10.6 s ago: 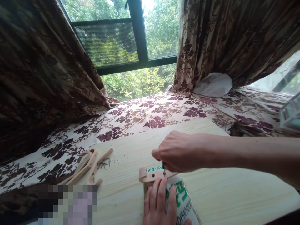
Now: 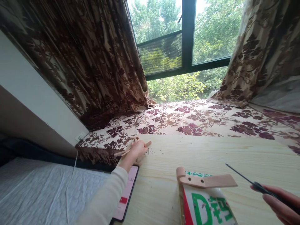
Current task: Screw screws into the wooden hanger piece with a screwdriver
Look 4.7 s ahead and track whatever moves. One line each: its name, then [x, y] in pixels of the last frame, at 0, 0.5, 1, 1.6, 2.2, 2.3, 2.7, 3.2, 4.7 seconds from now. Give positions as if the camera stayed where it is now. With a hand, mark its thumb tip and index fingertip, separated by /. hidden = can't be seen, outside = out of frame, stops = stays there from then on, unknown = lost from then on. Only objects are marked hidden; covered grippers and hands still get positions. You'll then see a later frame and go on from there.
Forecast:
black-handled screwdriver: hidden hidden [258, 187] [259, 189] [225, 194] [218, 193] [220, 189] [216, 185] [206, 167]
wooden hanger piece with two holes: [204, 181] [204, 181] [204, 181] [204, 181] [204, 181] [204, 181] [203, 177] [203, 177] [195, 182]

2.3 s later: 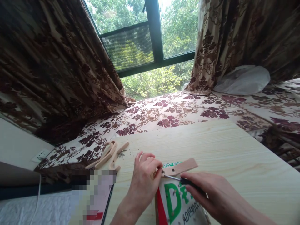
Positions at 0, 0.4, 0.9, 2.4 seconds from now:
black-handled screwdriver: [185, 181] [186, 177] [182, 175] [173, 160]
wooden hanger piece with two holes: [175, 169] [175, 169] [175, 169] [170, 175]
left hand: [157, 169]/[162, 171] [156, 170]/[164, 168] [157, 171]/[169, 164] [163, 183]/[162, 173]
right hand: [189, 184]/[180, 177] [190, 180]/[182, 175] [187, 179]/[178, 175] [177, 169]/[169, 162]

